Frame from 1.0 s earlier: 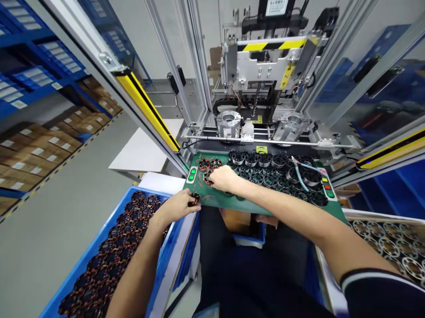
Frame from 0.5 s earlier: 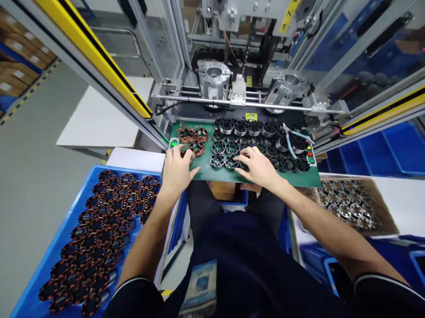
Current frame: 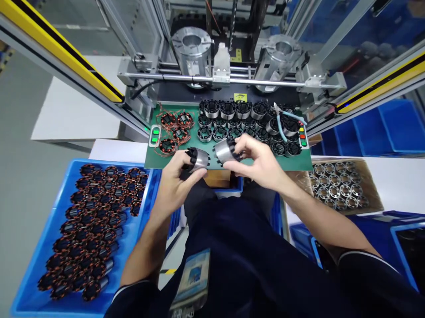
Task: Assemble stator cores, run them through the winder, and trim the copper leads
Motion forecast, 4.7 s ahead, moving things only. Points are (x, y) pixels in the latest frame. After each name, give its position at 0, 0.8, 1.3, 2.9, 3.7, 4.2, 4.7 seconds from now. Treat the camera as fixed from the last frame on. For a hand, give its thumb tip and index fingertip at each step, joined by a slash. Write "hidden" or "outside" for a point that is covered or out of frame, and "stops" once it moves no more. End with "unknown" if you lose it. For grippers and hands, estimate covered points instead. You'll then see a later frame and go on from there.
bare steel stator core: (226, 151) (247, 160) (275, 71) (279, 47) stops
bare steel stator core: (197, 160) (220, 175) (213, 155) (219, 135) (206, 128) (197, 122) (189, 26)
left hand: (204, 169)/(194, 172) (234, 192)/(214, 191) (218, 162)/(213, 165) (209, 135)/(214, 122) unknown
right hand: (220, 167)/(231, 157) (255, 165)/(239, 142) (270, 86)/(274, 61) (276, 64)/(302, 63) outside/(245, 5) (198, 130)/(185, 119) (189, 50)/(183, 25)

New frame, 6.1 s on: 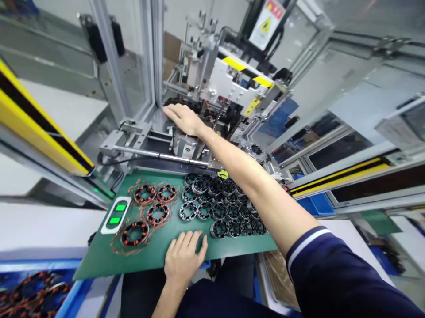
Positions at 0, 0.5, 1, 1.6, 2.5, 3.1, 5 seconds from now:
light-blue handled pliers: (263, 201) (263, 201) (263, 201) (264, 201) (240, 217) stops
copper-wound stator: (135, 234) (135, 234) (135, 234) (135, 234) (82, 303) outside outside
left hand: (202, 233)/(200, 233) (198, 233)/(200, 233) (202, 231)/(200, 233) (175, 250)/(162, 242) (110, 267)/(116, 242) outside outside
right hand: (153, 108)/(159, 116) (236, 130)/(235, 132) (261, 181)/(262, 181) (271, 203)/(271, 203) (278, 222)/(281, 217) (280, 227)/(274, 215) outside

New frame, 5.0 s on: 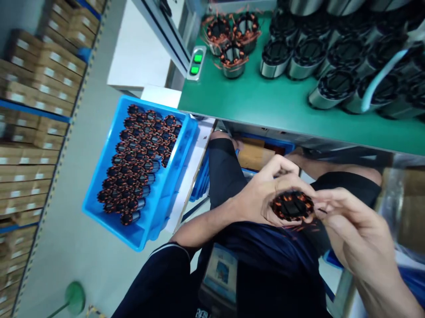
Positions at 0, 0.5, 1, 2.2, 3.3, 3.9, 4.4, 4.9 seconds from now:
copper-wound stator: (292, 208) (284, 195) (278, 191) (276, 221) (276, 201) (284, 206) (289, 210) (313, 202)
left hand: (308, 229)/(310, 200) (285, 206)/(305, 186) (295, 206)/(292, 188) (292, 234)/(297, 205) (295, 228)/(295, 189) (291, 210)/(295, 197) (307, 235)/(308, 199) (290, 237)/(305, 209)
right hand: (319, 215)/(314, 199) (294, 228)/(307, 230) (292, 230)/(296, 231) (309, 217)/(319, 216) (308, 227)/(304, 204) (309, 207)/(291, 171) (317, 214)/(317, 223) (328, 218)/(325, 231)

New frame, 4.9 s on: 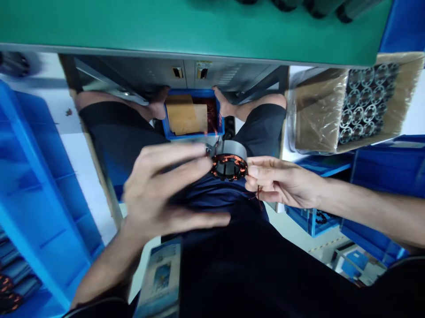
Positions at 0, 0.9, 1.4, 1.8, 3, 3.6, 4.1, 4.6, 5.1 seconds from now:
copper-wound stator: (230, 162) (229, 185) (73, 94) outside stops
copper-wound stator: hidden hidden hidden hidden hidden hidden (161, 178) (158, 157) (188, 151)
left hand: (225, 205)/(223, 175) (241, 191)/(240, 180) (113, 99)/(88, 71) outside unknown
right hand: (246, 174)/(251, 183) (249, 194)/(267, 197) unknown

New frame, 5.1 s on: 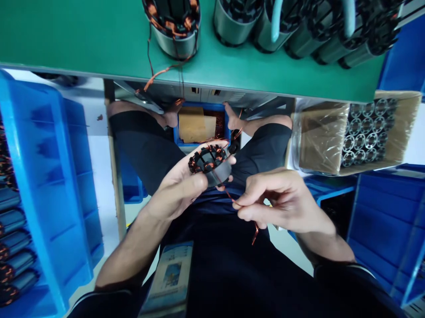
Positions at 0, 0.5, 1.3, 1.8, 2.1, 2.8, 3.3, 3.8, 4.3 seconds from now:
copper-wound stator: (211, 164) (227, 204) (202, 184) (186, 190) (208, 195) (219, 194) (211, 208) (229, 191) (231, 194)
left hand: (217, 191)/(224, 149) (245, 225)/(250, 168) (233, 190)/(212, 167) (224, 190)/(196, 168) (230, 193)/(219, 176) (226, 188)/(227, 179) (240, 215)/(235, 186) (228, 224)/(227, 199) (248, 205)/(250, 187)
right hand: (233, 230)/(235, 217) (258, 190)/(257, 185) (259, 200)/(262, 191) (248, 180)/(246, 172) (239, 219)/(228, 181) (234, 180)/(207, 147) (244, 208)/(253, 215) (243, 201)/(249, 205) (286, 208)/(275, 179)

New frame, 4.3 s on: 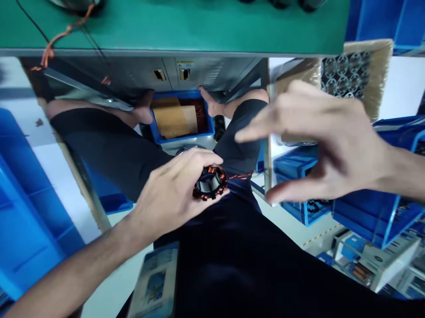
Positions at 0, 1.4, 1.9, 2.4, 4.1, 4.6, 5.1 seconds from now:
copper-wound stator: hidden hidden hidden hidden hidden (113, 159) (133, 157)

